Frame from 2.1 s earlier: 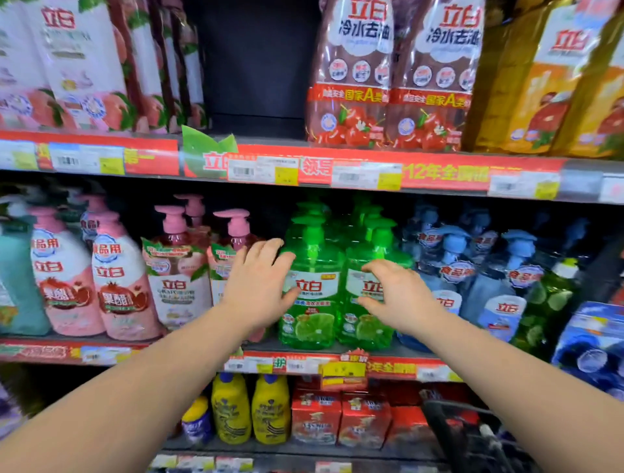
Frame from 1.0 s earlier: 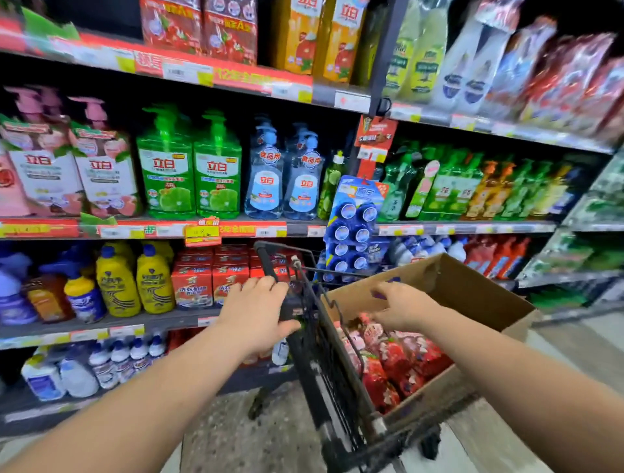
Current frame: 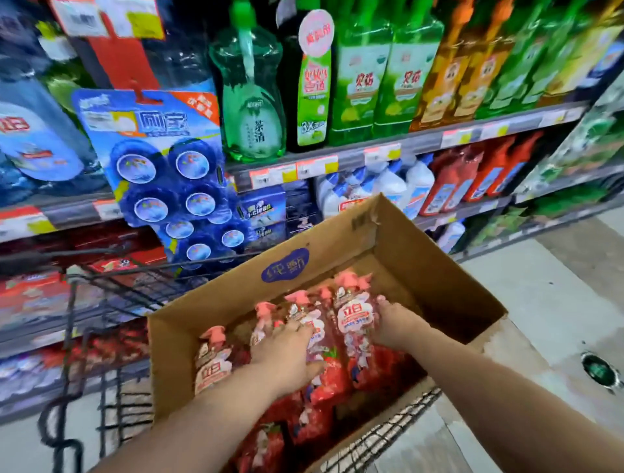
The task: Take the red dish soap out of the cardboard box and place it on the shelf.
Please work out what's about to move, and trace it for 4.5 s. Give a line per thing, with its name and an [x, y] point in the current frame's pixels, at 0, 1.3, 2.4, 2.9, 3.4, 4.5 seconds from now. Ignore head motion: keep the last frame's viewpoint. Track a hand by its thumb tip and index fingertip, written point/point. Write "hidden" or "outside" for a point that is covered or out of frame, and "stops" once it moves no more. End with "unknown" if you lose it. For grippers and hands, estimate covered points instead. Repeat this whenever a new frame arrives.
red strawberry dish soap pump bottle: [359, 332] [328, 308] hidden hidden hidden hidden
left hand: [326, 360]/[309, 328] [332, 310]/[312, 296] unknown
right hand: [371, 316]/[376, 298] [308, 292]/[330, 265] unknown

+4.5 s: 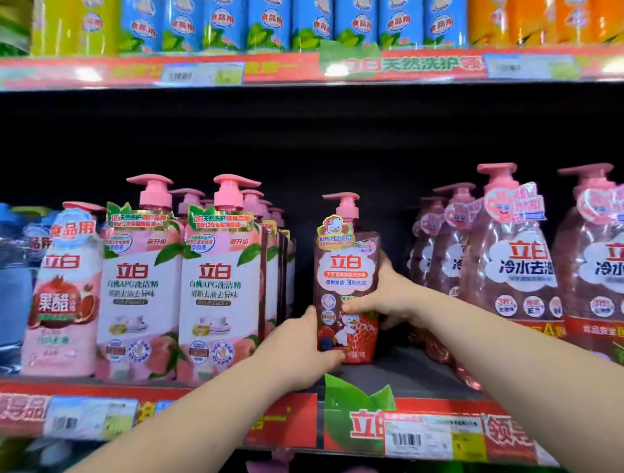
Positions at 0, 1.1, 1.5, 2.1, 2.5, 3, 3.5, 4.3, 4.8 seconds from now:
red strawberry dish soap pump bottle: [347, 288] [328, 283] [327, 277] stops
left hand: [345, 349]/[318, 306] [338, 352]/[325, 336] [327, 341]/[309, 327] outside unknown
right hand: [341, 308]/[364, 255] [330, 300]/[349, 279] [379, 346]/[375, 299] outside unknown

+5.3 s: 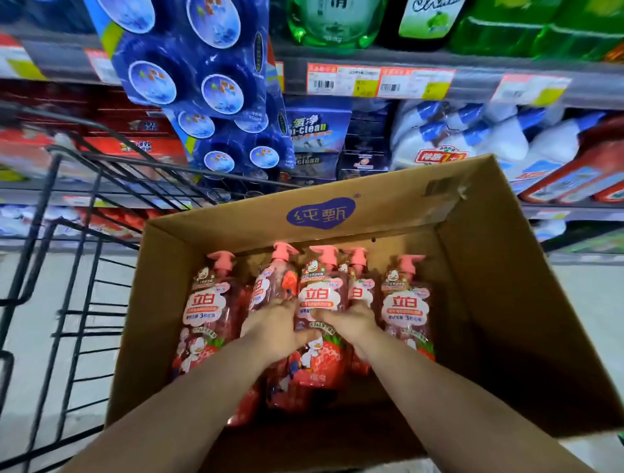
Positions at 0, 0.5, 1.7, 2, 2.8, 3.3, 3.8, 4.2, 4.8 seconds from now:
right hand: [308, 317]/[331, 313] [322, 311]/[354, 294] unknown

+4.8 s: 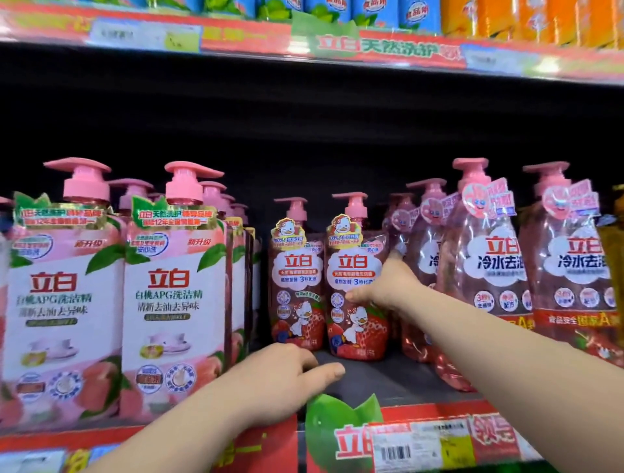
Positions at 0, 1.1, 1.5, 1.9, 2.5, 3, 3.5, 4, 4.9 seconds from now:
red strawberry dish soap pump bottle: [297, 283] [290, 282] [284, 283] [282, 282] [282, 282] [282, 282] [282, 282] [282, 282] hidden
red strawberry dish soap pump bottle: [357, 288] [347, 285] [347, 285] [346, 286] [343, 282] [341, 281] [335, 284] [335, 284] hidden
left hand: [345, 363]/[302, 389] [344, 360]/[300, 387] [343, 362]/[302, 393] [342, 361]/[311, 384] [342, 361]/[297, 387] [342, 359]/[303, 387] [332, 344]/[315, 358] outside/[424, 427] unknown
right hand: [346, 298]/[386, 258] [279, 271]/[296, 218] [275, 285]/[285, 221] [295, 267]/[307, 200] [334, 294]/[357, 229] [336, 293]/[356, 228] [352, 297]/[351, 252] outside/[532, 367] unknown

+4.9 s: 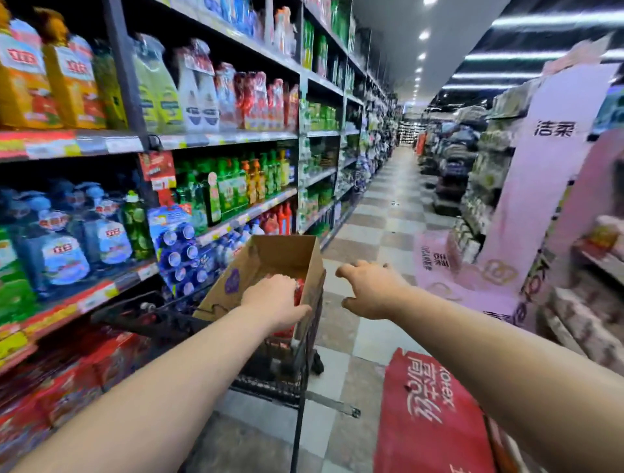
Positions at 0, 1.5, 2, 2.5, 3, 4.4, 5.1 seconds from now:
red strawberry dish soap pump bottle: hidden [259, 302] [258, 312] [257, 291] [245, 259] outside outside
left hand: [313, 304]/[293, 297] [260, 304]/[251, 312] [256, 316]/[248, 323] [260, 291]/[251, 304] [252, 262]/[236, 270] outside outside
right hand: [340, 298]/[338, 271] [266, 302]/[260, 296] [250, 316]/[255, 305] [252, 290]/[249, 291] [240, 254]/[231, 259] outside outside

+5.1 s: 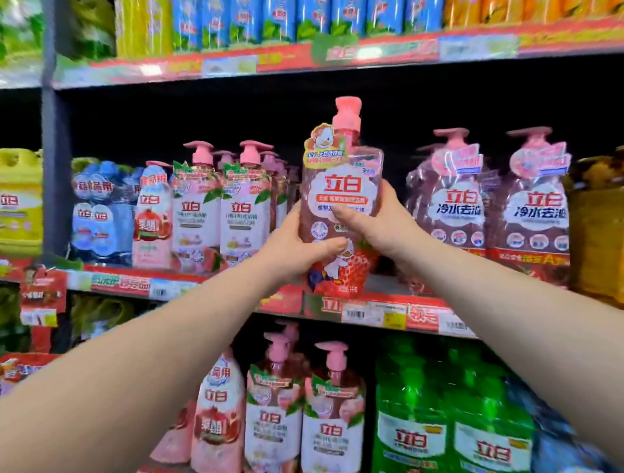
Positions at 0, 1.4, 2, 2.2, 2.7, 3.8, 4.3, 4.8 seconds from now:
red strawberry dish soap pump bottle: [340, 213] [312, 224] [313, 224] [310, 223] [294, 223] hidden hidden hidden
left hand: [344, 241]/[328, 203] [317, 293]/[296, 290] [317, 293]/[296, 291] [318, 291]/[298, 287] [360, 298]/[346, 272] unknown
right hand: [330, 209]/[354, 183] [307, 245]/[333, 219] [309, 245]/[333, 225] [310, 251]/[337, 238] [368, 296]/[383, 274] unknown

